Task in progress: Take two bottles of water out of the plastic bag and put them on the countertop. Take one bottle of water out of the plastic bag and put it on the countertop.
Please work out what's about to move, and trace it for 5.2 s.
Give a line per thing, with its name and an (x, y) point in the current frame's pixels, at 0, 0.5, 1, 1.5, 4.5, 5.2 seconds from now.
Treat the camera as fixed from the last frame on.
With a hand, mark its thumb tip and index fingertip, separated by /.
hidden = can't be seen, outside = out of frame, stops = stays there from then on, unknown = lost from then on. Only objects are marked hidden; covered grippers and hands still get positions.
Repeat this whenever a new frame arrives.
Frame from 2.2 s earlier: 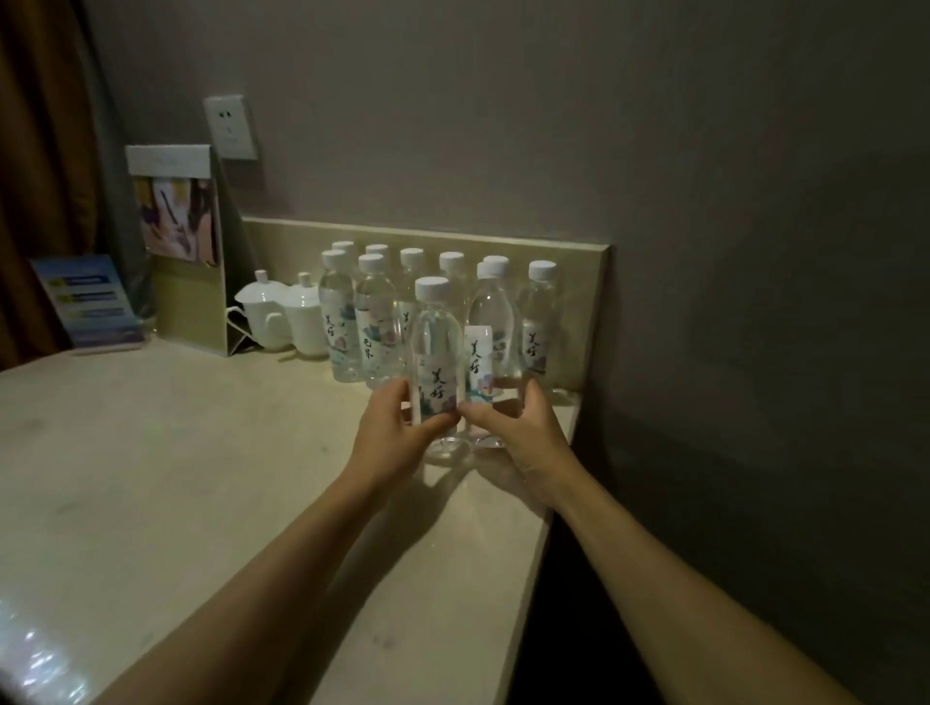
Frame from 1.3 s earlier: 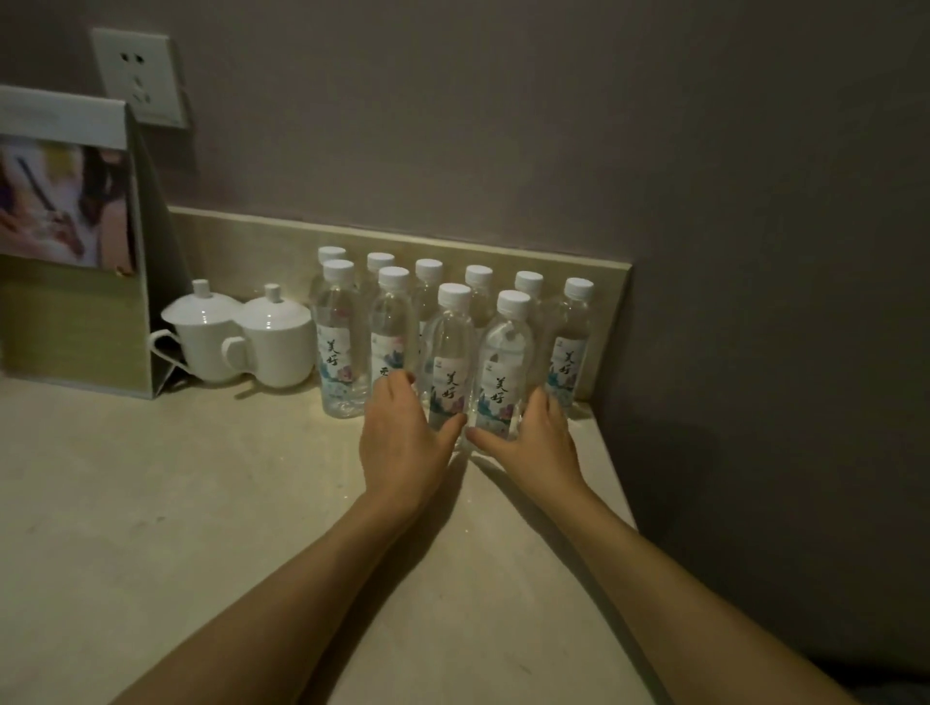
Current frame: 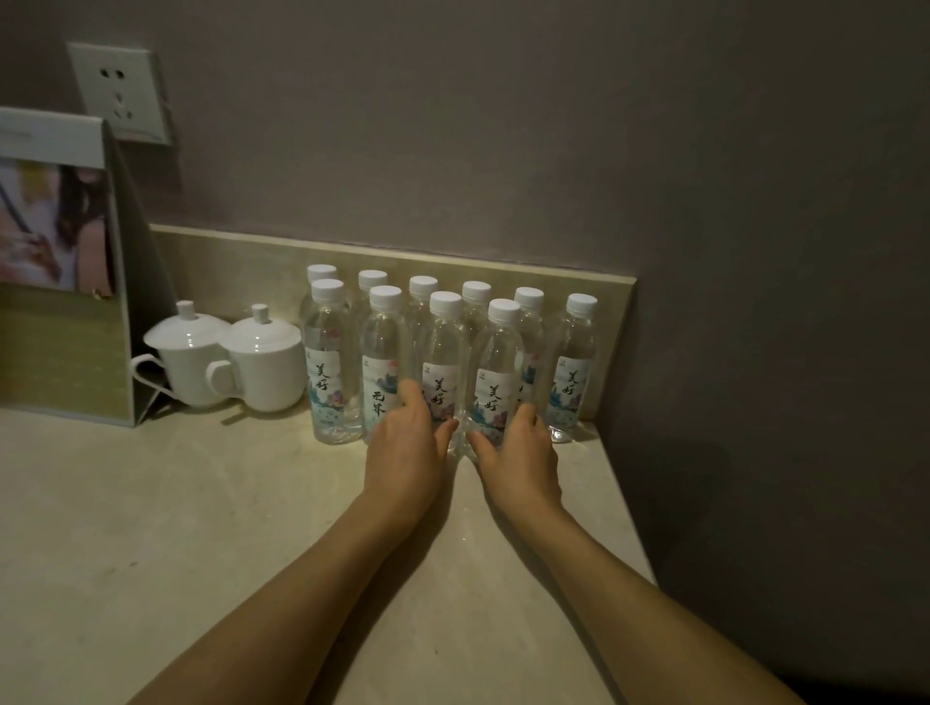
left hand: (454, 415)/(428, 403) (454, 419)/(428, 403) (446, 426)/(424, 409) (633, 426)/(624, 440) outside outside
right hand: (473, 427)/(511, 407) (475, 427)/(512, 409) (473, 430)/(504, 421) (680, 434)/(685, 437) outside outside

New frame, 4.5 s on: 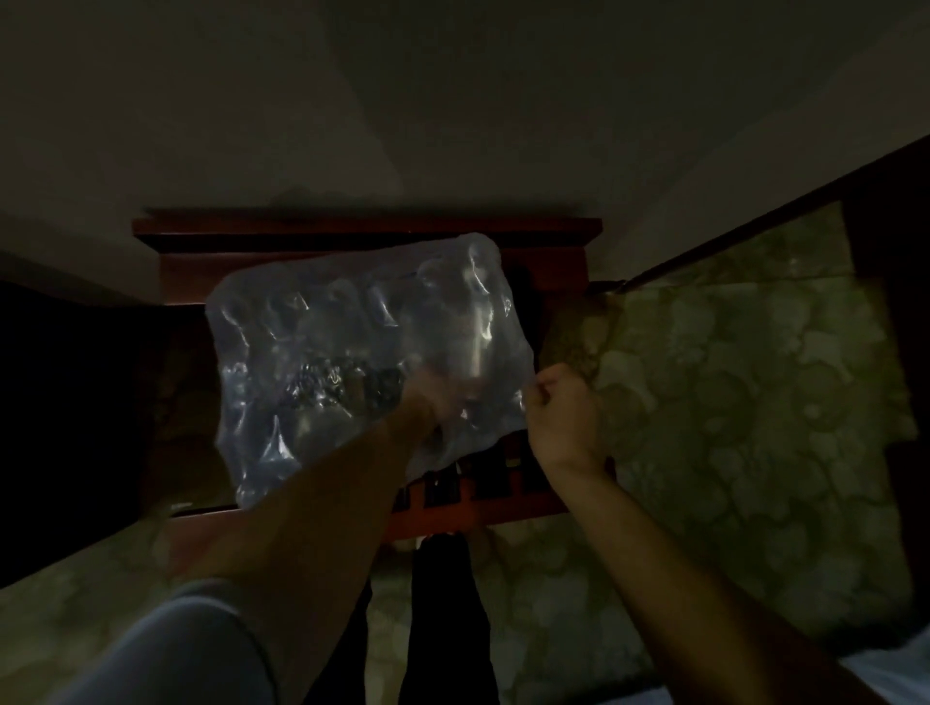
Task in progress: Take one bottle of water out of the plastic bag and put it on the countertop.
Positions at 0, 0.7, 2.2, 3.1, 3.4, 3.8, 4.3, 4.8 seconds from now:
clear water bottle with white cap: (468, 331) (342, 413) hidden hidden hidden hidden hidden hidden
clear plastic bag: (371, 360) (387, 363) (313, 359) stops
left hand: (476, 391)/(470, 389) (362, 387)/(347, 405) unknown
right hand: (534, 379)/(534, 383) (529, 399)/(537, 407) unknown

